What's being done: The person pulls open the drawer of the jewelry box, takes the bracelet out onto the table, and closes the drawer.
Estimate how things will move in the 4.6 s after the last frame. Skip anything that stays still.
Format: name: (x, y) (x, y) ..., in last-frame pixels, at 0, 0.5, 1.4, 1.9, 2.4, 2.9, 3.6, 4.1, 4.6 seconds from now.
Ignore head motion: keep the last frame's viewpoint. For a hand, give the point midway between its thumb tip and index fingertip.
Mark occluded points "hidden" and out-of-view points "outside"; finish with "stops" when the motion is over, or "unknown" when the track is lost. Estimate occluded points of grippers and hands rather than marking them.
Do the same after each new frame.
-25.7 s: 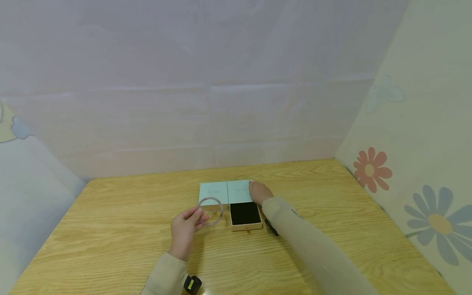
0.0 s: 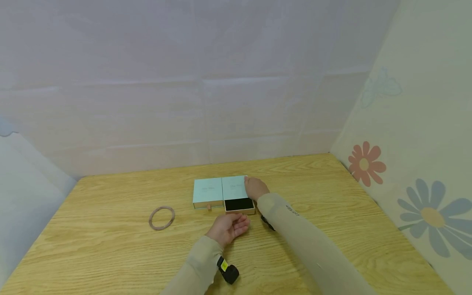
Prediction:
left hand: (247, 215) (247, 213) (246, 210) (246, 208) (246, 206) (247, 205) (246, 204) (245, 204) (242, 204)

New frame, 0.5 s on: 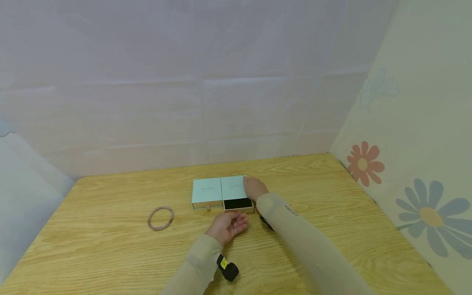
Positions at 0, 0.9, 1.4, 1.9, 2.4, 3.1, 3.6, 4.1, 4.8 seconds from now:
left hand: (246, 213) (245, 210) (245, 208) (245, 206) (246, 205) (245, 204) (245, 204) (241, 204) (245, 203)

